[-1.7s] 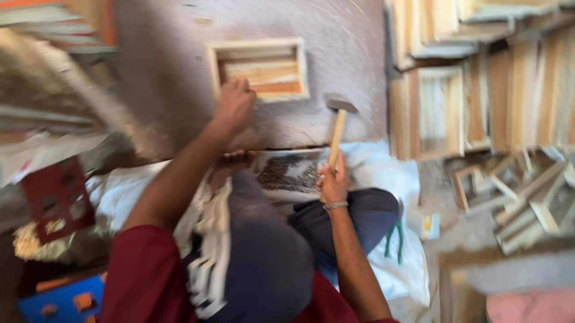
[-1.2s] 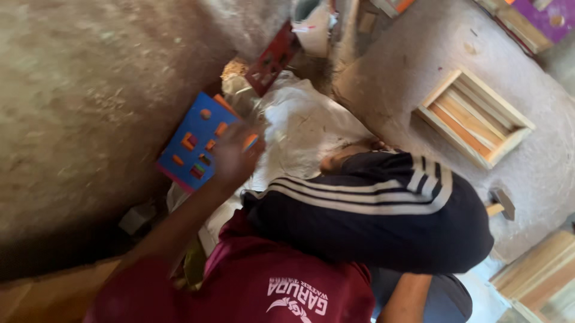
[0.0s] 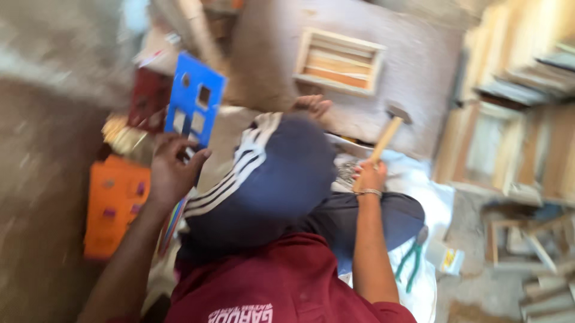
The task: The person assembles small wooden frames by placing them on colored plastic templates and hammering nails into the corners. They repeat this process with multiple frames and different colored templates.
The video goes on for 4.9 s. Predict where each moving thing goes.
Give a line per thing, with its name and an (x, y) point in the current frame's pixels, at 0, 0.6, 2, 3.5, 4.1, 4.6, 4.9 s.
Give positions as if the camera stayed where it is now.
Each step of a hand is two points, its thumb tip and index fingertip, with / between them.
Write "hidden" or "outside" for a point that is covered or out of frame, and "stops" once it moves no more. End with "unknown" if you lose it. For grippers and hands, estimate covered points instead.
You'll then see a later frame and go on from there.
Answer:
hammer with wooden handle: (385, 141) (389, 141) (402, 126) (402, 126) (390, 151) stops
blue plastic panel with cutouts: (192, 109) (342, 65) (355, 60) (356, 62) (351, 60) stops
left hand: (209, 154)/(197, 148) (329, 91)/(330, 77) (326, 30)/(328, 29) (322, 57)/(315, 56) (334, 158)/(346, 159) (348, 161)/(347, 157) (361, 123)/(361, 123)
right hand: (367, 161)/(371, 161) (374, 160)/(396, 155) (365, 100)/(373, 85) (371, 107)/(388, 98) (382, 165)/(399, 163) (386, 164)/(392, 162) (385, 160)/(387, 158)

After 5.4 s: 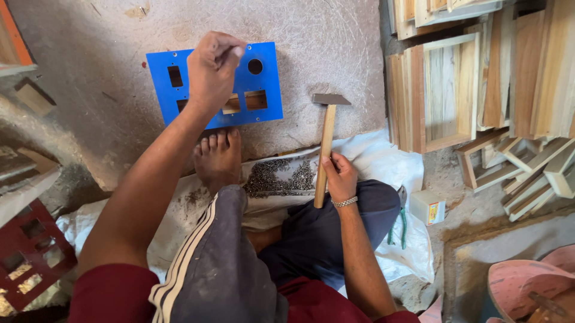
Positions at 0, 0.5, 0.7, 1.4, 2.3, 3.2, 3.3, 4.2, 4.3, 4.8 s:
hammer with wooden handle: (327, 140) (326, 139) (325, 141) (304, 111) (277, 78) (276, 80) (280, 74) (272, 79) (285, 63) (297, 54)
left hand: (240, 48)/(238, 47) (246, 46)/(248, 42) (247, 46)/(251, 43) (249, 49)/(253, 44) (251, 51)/(230, 9) (250, 46)/(226, 12) stops
right hand: (325, 158)/(324, 154) (324, 157)/(320, 157) (326, 155)/(320, 154) (301, 149)/(318, 122) (279, 118)/(287, 89) (281, 119)/(287, 90) (283, 118)/(291, 90) (281, 112)/(287, 94) (287, 112)/(299, 85) (289, 108)/(304, 83)

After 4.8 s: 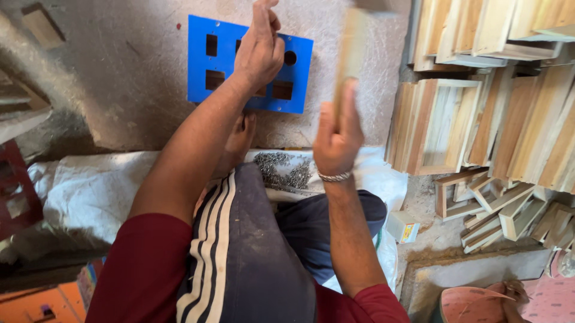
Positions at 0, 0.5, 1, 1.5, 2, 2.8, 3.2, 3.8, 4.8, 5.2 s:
hammer with wooden handle: (349, 58) (346, 114) (350, 151) (354, 152) (353, 139) (353, 139) (353, 139) (350, 143) (274, 60) (284, 50)
blue plastic panel with cutouts: (249, 66) (250, 71) (266, 79) (266, 79) (274, 72) (267, 65) stops
small nail: hidden hidden hidden hidden hidden (239, 19) (239, 20) (229, 27) (231, 21) (231, 21)
left hand: (274, 36)/(274, 1) (277, 43)/(275, 7) (288, 188)/(291, 182) (289, 185)/(291, 183) (231, 37)/(230, 28) (235, 21)/(237, 19) (239, 24)/(238, 20) (236, 26)/(226, 5) (233, 20)/(214, 4) (230, 25)/outside
right hand: (325, 109)/(349, 88) (330, 147)/(351, 129) (346, 164)/(356, 149) (348, 165)/(361, 151) (262, 119)/(265, 102) (242, 107)/(251, 89) (275, 124)/(286, 103) (333, 165)/(340, 151) (283, 115)/(290, 81) (290, 116)/(304, 81)

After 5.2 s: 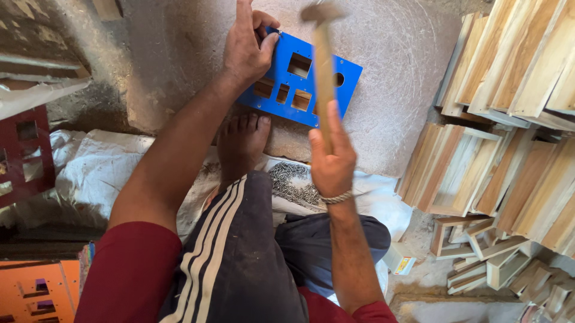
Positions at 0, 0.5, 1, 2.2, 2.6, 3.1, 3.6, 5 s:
hammer with wooden handle: (324, 70) (307, 69) (312, 62) (318, 115) (308, 176) (385, 115) (353, 183) (361, 180)
blue plastic panel with cutouts: (296, 79) (298, 76) (296, 73) (292, 80) (296, 80) (315, 84) (315, 95) (308, 94)
left hand: (274, 34)/outside (264, 30)/(260, 2) (262, 29)/(259, 1) (261, 32)/outside (295, 42)/(283, 29) (312, 87)/(308, 77) (323, 91)/(329, 67) (329, 87)/(319, 66)
right hand: (315, 133)/(336, 103) (307, 128)/(321, 102) (304, 122)/(320, 97) (304, 157)/(323, 136) (297, 206)/(317, 184) (357, 147)/(387, 128) (332, 205)/(355, 191) (346, 197)/(360, 182)

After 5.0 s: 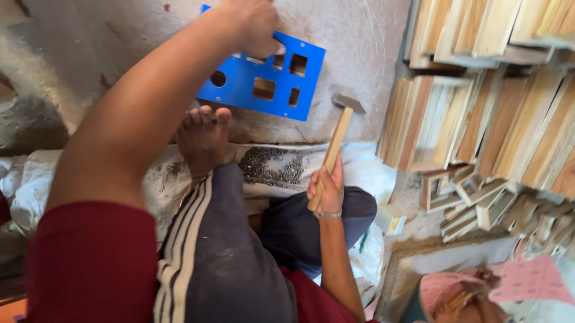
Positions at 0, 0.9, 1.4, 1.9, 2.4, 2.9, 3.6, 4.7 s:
hammer with wooden handle: (335, 146) (330, 142) (328, 139) (328, 140) (327, 136) (316, 89) (314, 88) (319, 91)
blue plastic panel with cutouts: (256, 65) (251, 69) (251, 69) (247, 63) (248, 63) (246, 64) (244, 64) (252, 66)
small nail: hidden hidden hidden (300, 37) (301, 41) (290, 40) (288, 39) hidden
left hand: (279, 53)/(263, 33) (266, 183)/(266, 183) (278, 51)/(282, 50) (289, 38)/(293, 38) (292, 44)/(295, 43) (287, 45)/(295, 2) (290, 44)/outside (281, 38)/(283, 5)
right hand: (323, 167)/(336, 149) (318, 162)/(328, 143) (315, 160)/(326, 141) (317, 159)/(326, 140) (311, 163)/(332, 143) (307, 129)/(325, 103) (309, 133)/(326, 107) (310, 131)/(329, 110)

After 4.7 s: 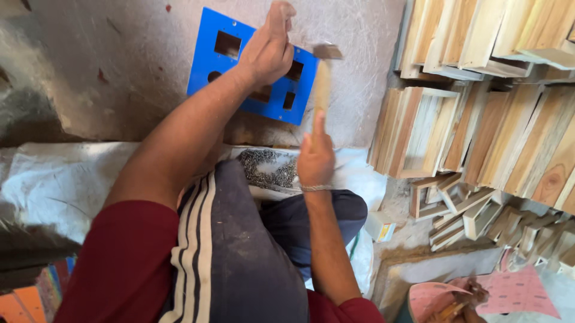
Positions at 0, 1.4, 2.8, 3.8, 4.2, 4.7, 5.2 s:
hammer with wooden handle: (322, 97) (337, 144) (334, 140) (273, 69) (268, 61) (380, 77) (286, 46)
left hand: (285, 43)/(289, 11) (256, 171)/(267, 163) unknown
right hand: (310, 136)/(330, 116) (326, 162)/(340, 144) (323, 158)/(338, 141) (268, 115)/(282, 85) (267, 110)/(278, 78) (324, 122)/(352, 105) (262, 103)/(277, 78)

